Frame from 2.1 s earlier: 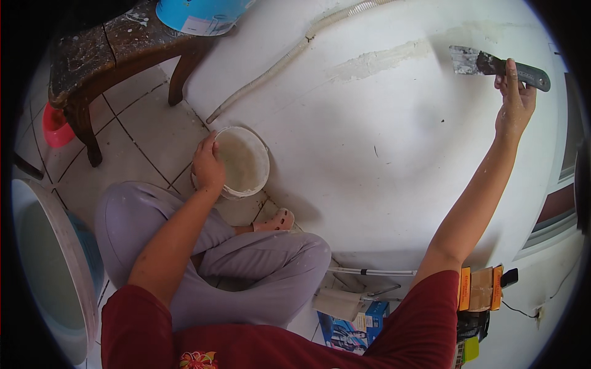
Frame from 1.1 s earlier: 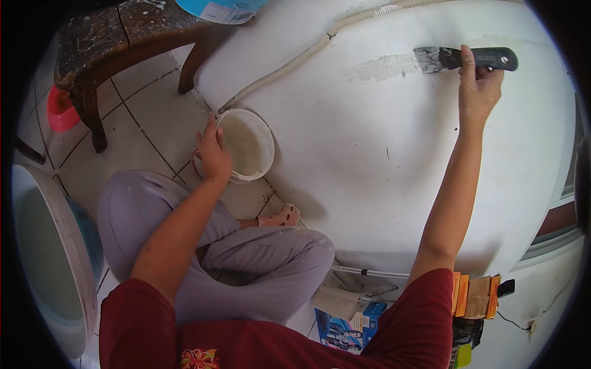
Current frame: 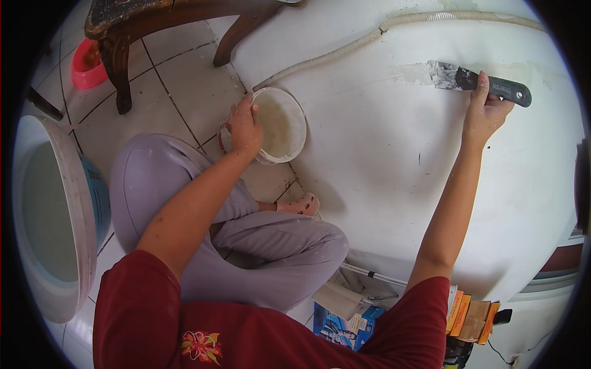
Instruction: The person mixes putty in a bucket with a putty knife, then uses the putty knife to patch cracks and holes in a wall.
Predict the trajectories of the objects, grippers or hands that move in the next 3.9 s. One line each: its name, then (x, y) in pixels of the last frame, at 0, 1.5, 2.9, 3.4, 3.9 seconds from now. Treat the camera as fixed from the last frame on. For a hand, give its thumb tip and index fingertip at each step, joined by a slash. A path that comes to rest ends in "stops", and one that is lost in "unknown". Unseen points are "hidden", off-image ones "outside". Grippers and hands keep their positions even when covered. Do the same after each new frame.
putty knife with dark handle: (476, 82) (469, 77) (316, 146) (335, 152) (313, 158)
small white putty bucket: (271, 126) (266, 124) (269, 126) (288, 146) (290, 160)
left hand: (251, 104)/(247, 94) (255, 114)/(246, 84) (247, 107)/(245, 89) (269, 131)/(273, 108) (277, 152)/(282, 130)
right hand: (483, 72)/(498, 82) (470, 67)/(488, 74) (307, 143)/(314, 145) (330, 146)/(341, 144) (310, 153)/(321, 147)

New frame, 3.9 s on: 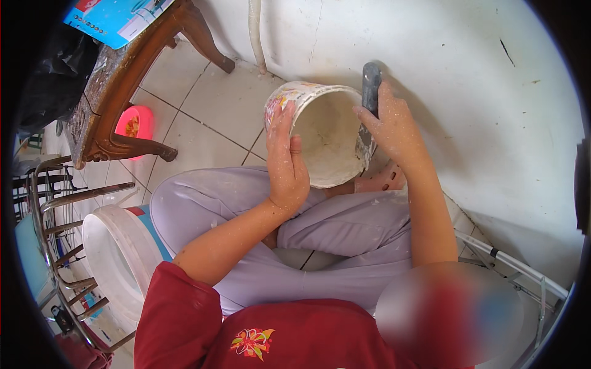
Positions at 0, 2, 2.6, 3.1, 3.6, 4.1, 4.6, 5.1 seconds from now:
putty knife with dark handle: (368, 115) (327, 135) (331, 138) (307, 113) (310, 132) (312, 119) (298, 118) (293, 121)
right hand: (358, 110)/(375, 95) (353, 140)/(337, 134) (345, 141)/(342, 140) (321, 128)/(315, 125) (329, 143)/(321, 138) (327, 139)/(323, 136) (319, 136)/(307, 127) (314, 141)/(305, 133)

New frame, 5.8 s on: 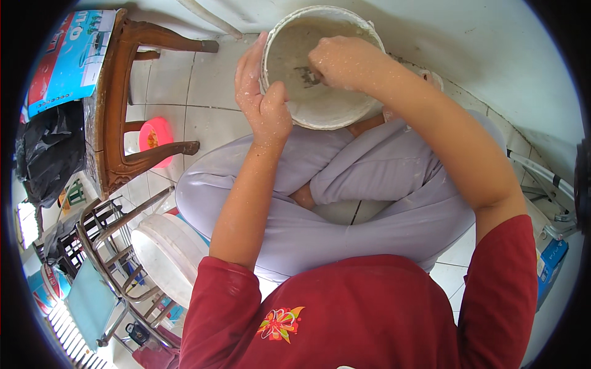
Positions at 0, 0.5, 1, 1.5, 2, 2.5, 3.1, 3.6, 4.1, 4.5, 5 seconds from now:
putty knife with dark handle: (314, 75) (317, 60) (312, 50) (316, 57) (325, 64) (313, 52) (326, 78) (337, 74) (372, 77) (430, 96) (448, 101)
left hand: (279, 90)/(266, 35) (286, 91)/(274, 34) (289, 89)/(277, 34) (287, 83)/(276, 35) (284, 83)/(272, 36) (291, 84)/(282, 36) (289, 85)/(279, 34) (293, 86)/(285, 33) (292, 83)/(284, 35) (294, 79)/(287, 32) (299, 75)/(294, 29)
right hand: (327, 78)/(322, 75) (329, 68)/(326, 62) (322, 62)/(318, 58) (332, 74)/(335, 71) (332, 73)/(339, 68) (325, 63)/(332, 62) (342, 77)/(343, 72) (347, 57)/(347, 53) (385, 84)/(373, 69) (448, 119)/(434, 87) (467, 126)/(458, 99)

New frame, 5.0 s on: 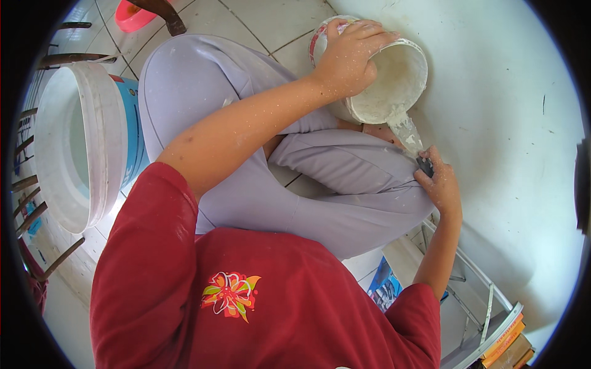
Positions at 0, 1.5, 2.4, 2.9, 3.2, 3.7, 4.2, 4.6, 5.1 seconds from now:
putty knife with dark handle: (417, 152) (424, 106) (378, 107) (381, 112) (381, 110) (413, 124) (380, 81) (374, 79) (372, 81)
small white putty bucket: (374, 72) (373, 72) (373, 73) (377, 77) (375, 77) (374, 75) (381, 76) (386, 80) (386, 81)
left hand: (362, 59)/(397, 39) (367, 63)/(401, 40) (381, 53)/(394, 36) (380, 39)/(388, 32) (382, 41)/(389, 33) (389, 50)/(393, 38) (385, 50)/(389, 40) (385, 46)/(387, 36) (388, 45)/(387, 35)
right hand: (419, 174)/(424, 156) (436, 129)/(435, 110) (381, 120)/(396, 108) (379, 123)/(392, 108) (371, 126)/(384, 109) (420, 130)/(417, 113) (386, 89)/(376, 78) (383, 89)/(371, 78) (382, 88)/(371, 80)

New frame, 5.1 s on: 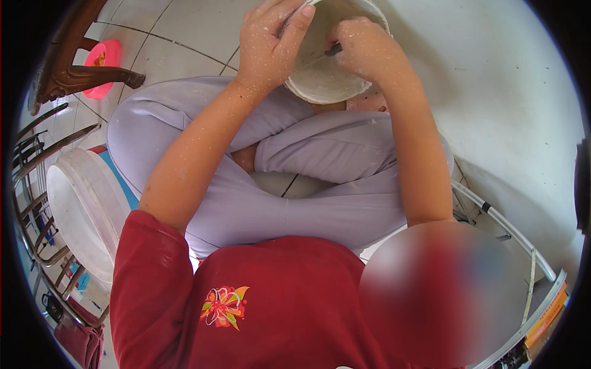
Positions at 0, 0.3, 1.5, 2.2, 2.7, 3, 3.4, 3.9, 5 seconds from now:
putty knife with dark handle: (333, 50) (337, 47) (326, 45) (330, 48) (334, 50) (317, 38) (321, 29) (297, 43) (321, 39)
small white putty bucket: (332, 46) (332, 47) (329, 53) (331, 53) (329, 51) (328, 54) (332, 52) (304, 35) (335, 61)
left hand: (310, 6)/outside (308, 7)/outside (301, 6)/outside (307, 6)/outside (310, 3)/outside (305, 3)/outside outside outside (311, 14)/(315, 2)
right hand: (346, 54)/(333, 49) (351, 52)/(336, 43) (334, 43)/(335, 40) (341, 49)/(339, 44) (345, 48)/(342, 41) (326, 41)/(332, 34) (326, 34)/(332, 29) (311, 47)/(314, 48) (328, 47)/(333, 41)

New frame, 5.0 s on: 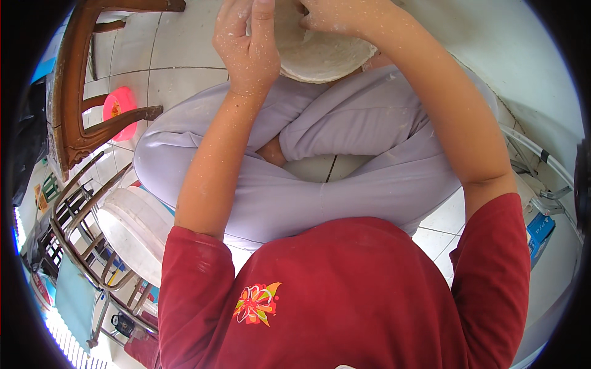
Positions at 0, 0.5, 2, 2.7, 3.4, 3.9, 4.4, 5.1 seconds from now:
putty knife with dark handle: (303, 11) (307, 11) (299, 12) (304, 8) (319, 9) (329, 10) (451, 47) (406, 62)
small white putty bucket: (318, 28) (320, 27) (315, 31) (319, 30) (325, 32) (298, 17) (288, 19) (290, 19)
right hand: (313, 15)/(317, 7) (310, 13)/(318, 5) (298, 18)/(309, 10) (304, 15)/(307, 4) (304, 16)/(310, 6) (343, 13)/(339, 3) (484, 66)/(457, 45) (420, 81)/(411, 59)

